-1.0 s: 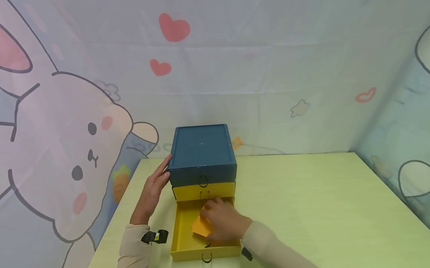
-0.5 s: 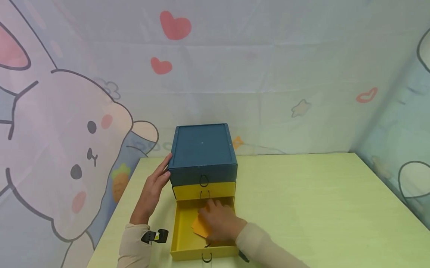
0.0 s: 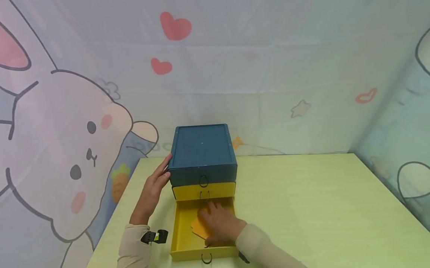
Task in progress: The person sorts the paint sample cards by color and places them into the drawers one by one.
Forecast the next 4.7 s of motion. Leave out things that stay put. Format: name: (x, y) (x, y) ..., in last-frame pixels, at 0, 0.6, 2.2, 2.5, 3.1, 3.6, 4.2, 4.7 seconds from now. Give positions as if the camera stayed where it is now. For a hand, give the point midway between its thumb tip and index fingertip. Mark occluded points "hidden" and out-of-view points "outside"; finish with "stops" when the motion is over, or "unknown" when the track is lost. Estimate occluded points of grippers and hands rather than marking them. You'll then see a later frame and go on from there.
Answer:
orange paint sample cards: (211, 223) (212, 224) (212, 224) (212, 223) (213, 211) (212, 207) hidden hidden
yellow drawer with black loop handle: (204, 229) (204, 229) hidden (205, 227) (206, 216) (205, 212) (205, 209) (206, 206)

